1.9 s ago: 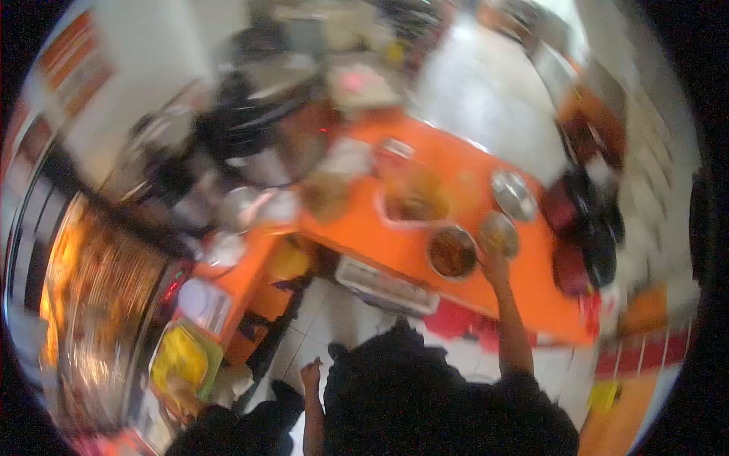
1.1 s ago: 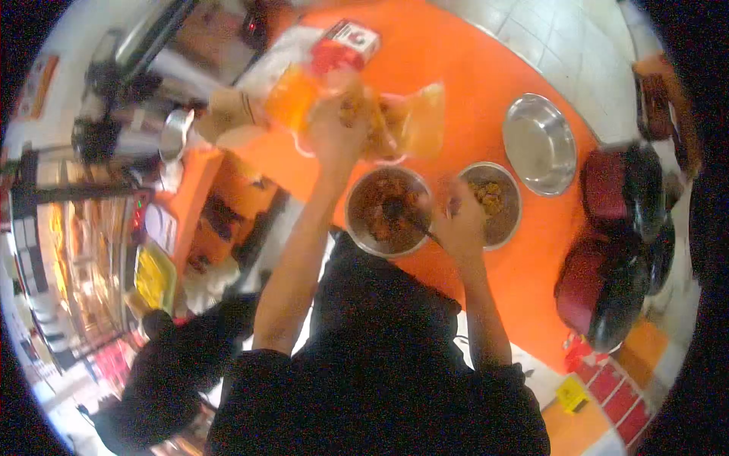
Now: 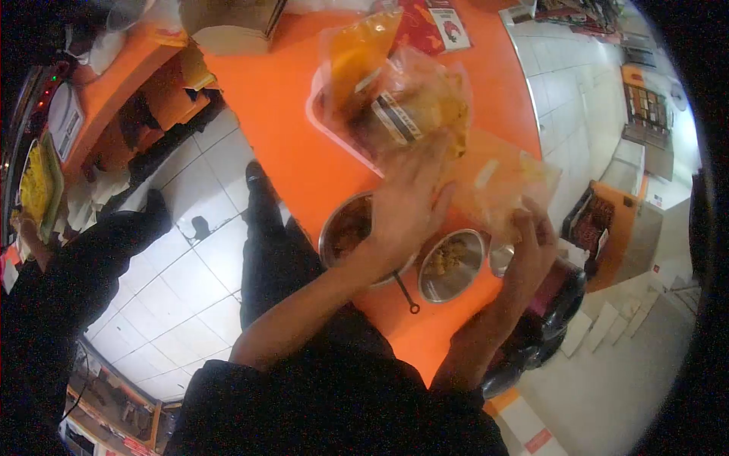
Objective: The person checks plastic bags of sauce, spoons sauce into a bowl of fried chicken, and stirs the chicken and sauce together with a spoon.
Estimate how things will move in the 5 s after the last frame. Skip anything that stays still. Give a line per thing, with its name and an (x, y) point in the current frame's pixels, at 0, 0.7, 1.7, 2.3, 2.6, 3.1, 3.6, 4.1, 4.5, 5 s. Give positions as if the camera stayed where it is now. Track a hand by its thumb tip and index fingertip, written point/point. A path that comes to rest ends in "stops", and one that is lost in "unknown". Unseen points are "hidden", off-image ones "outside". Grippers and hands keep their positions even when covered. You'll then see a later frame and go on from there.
plastic bag of yellow sauce: (501, 182) (513, 191) (593, 159) (598, 223) hidden hidden (529, 250) (526, 230) (520, 219) (531, 236)
plastic bag of dark red sauce: hidden hidden hidden hidden hidden hidden hidden (397, 129) (420, 144) (429, 187)
left hand: (449, 184)/(442, 138) (466, 213)/(475, 179) (652, 207)/(625, 177) (687, 187)/(632, 95) unknown
right hand: (522, 212)/(522, 203) (540, 214)/(538, 200) (595, 287)/(594, 245) (572, 383)/(601, 375) outside outside (520, 342)/(533, 333) (513, 273)/(512, 273) (510, 258)/(507, 257) (514, 257)/(514, 252)

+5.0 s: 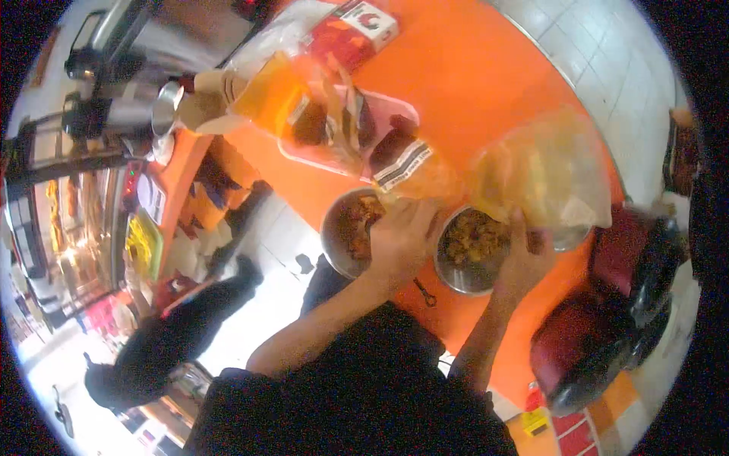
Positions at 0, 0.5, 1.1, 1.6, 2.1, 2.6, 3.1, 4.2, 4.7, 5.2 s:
plastic bag of yellow sauce: (541, 177) (539, 167) (531, 165) (534, 167) (526, 157) (524, 155) (521, 153) (509, 146) (367, 120) (379, 121)
plastic bag of brown sauce: (339, 116) (339, 116) (345, 110) (329, 111) (326, 115) (322, 116) (321, 118) (308, 122) (298, 123) (294, 113)
plastic bag of dark red sauce: (412, 168) (406, 167) (397, 131) (397, 131) (397, 131) (397, 131) (397, 131) (397, 131) (397, 131) hidden
left hand: (439, 216)/(436, 206) (438, 214)/(439, 201) (389, 125)/(377, 108) (347, 96)/(330, 88) (323, 102)/(309, 96) (312, 103)/(302, 100) (304, 104)/(295, 101) (288, 115)/(276, 115) (289, 114)/(280, 107) (251, 108)/(240, 100)
right hand: (518, 211)/(524, 206) (519, 205)/(524, 201) (510, 207)/(516, 203) (512, 205)/(516, 202) (504, 199)/(511, 193) (502, 197)/(508, 194) (501, 197)/(509, 191) (491, 188)/(499, 190) (378, 175)/(390, 167) (371, 181)/(386, 164)

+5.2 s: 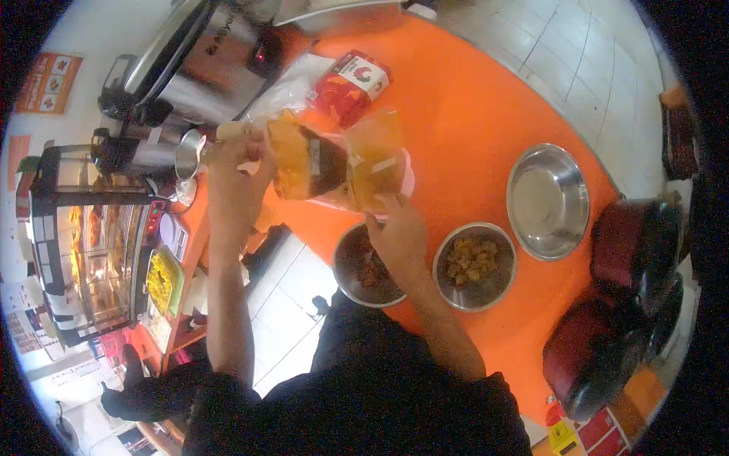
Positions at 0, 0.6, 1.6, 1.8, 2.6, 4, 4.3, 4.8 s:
plastic bag of brown sauce: (305, 160) (131, 276) (64, 400) (69, 404) (72, 409) (257, 322) (275, 323) (307, 339)
left hand: (273, 155)/(264, 149) (68, 252)/(56, 230) (99, 413)/(85, 382) (103, 415)/(90, 390) (105, 422)/(96, 404) (242, 329)/(264, 309) (260, 319)/(283, 309) (282, 337)/(317, 316)
right hand: (371, 211)/(383, 196) (91, 192)/(97, 130) unknown

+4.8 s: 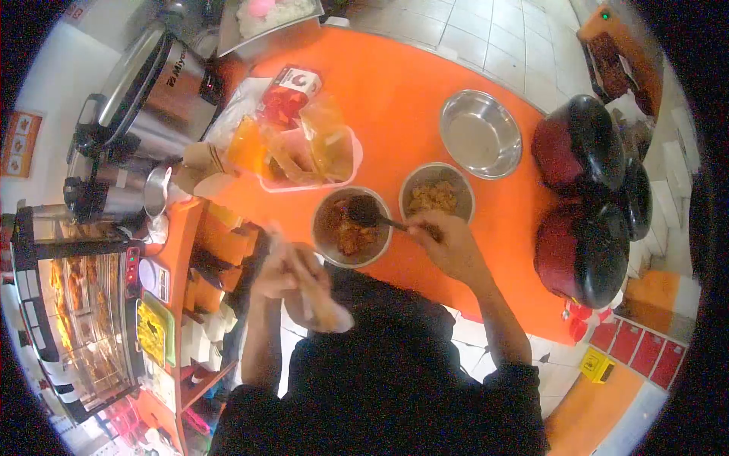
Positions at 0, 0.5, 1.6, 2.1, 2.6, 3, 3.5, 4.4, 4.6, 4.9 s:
plastic bag of brown sauce: (310, 285) (403, 281) (430, 277) (434, 271) (427, 269) (425, 269) stops
black measuring spoon: (387, 221) (446, 236) (455, 238) stops
left hand: (286, 287)/(313, 261) (386, 277)/(394, 270) (422, 279)/(421, 271) (431, 276)/(430, 266) (439, 257)/(432, 265) (438, 257)/(434, 266) (435, 253)/(429, 266) (426, 262)/(421, 257) (426, 251)/(420, 259) (432, 254)/(421, 246)
right hand: (414, 231)/(412, 224) (465, 250)/(461, 239) (476, 246)/(472, 243) stops

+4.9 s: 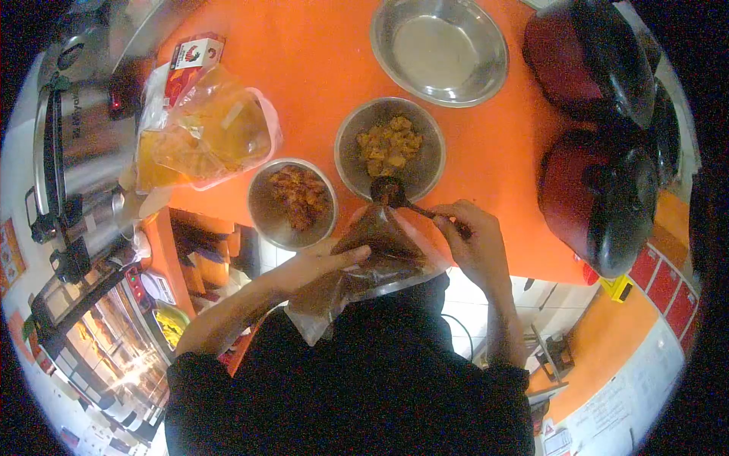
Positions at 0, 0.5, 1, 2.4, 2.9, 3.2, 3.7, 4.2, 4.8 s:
plastic bag of brown sauce: (361, 267) (361, 265) (359, 265) (338, 247) (234, 227) (230, 229) stops
black measuring spoon: (413, 206) (414, 205) (414, 207) (432, 193) (417, 172) (415, 190) (416, 161) (411, 157) (416, 175)
left hand: (368, 253)/(368, 225) (369, 246)/(373, 246) (368, 250)/(375, 245) (327, 245)/(326, 219) (224, 233)/(211, 214) (221, 238)/(214, 224) stops
right hand: (441, 220)/(436, 211) (443, 218)/(437, 209) (443, 220)/(437, 211) (457, 212)/(454, 205) (448, 197)/(443, 184) (450, 212)/(443, 199) (443, 183)/(439, 172) (427, 177)/(429, 169) (435, 188)/(430, 179)

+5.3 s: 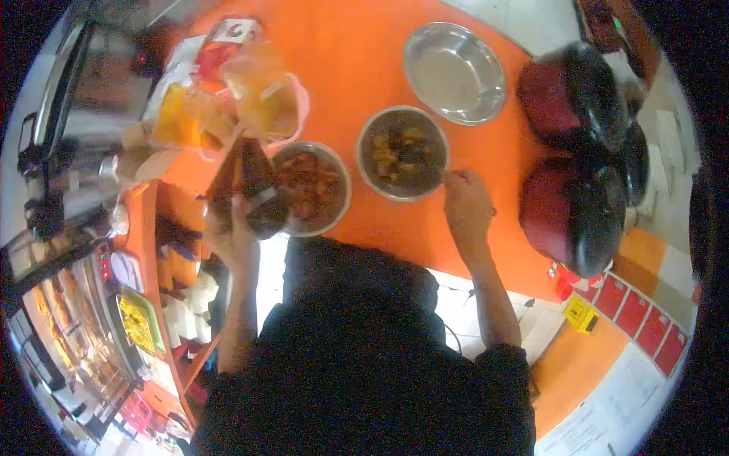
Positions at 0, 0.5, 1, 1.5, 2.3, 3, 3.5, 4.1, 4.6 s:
plastic bag of brown sauce: (247, 185) (182, 139) (185, 88) (210, 65) (161, 106) (220, 97) (231, 101) (239, 101) (241, 102)
black measuring spoon: (434, 165) (433, 176) (435, 178) (438, 180) (440, 181) (452, 160) (418, 180) (431, 142) (420, 163)
left hand: (237, 196)/(224, 186) (172, 149)/(159, 146) (177, 85)/(160, 79) (212, 57)/(197, 58) (144, 113)/(145, 109) (208, 92)/(195, 95) (218, 100)/(216, 95) (247, 102)/(243, 98) (328, 180)/(318, 155)
right hand: (452, 189)/(446, 179) (452, 184)/(446, 181) (454, 192)/(450, 185) (456, 193)/(452, 185) (456, 194)/(453, 188) (473, 175)/(472, 176) (429, 182)/(431, 189) (438, 153)/(443, 160) (431, 177)/(434, 181)

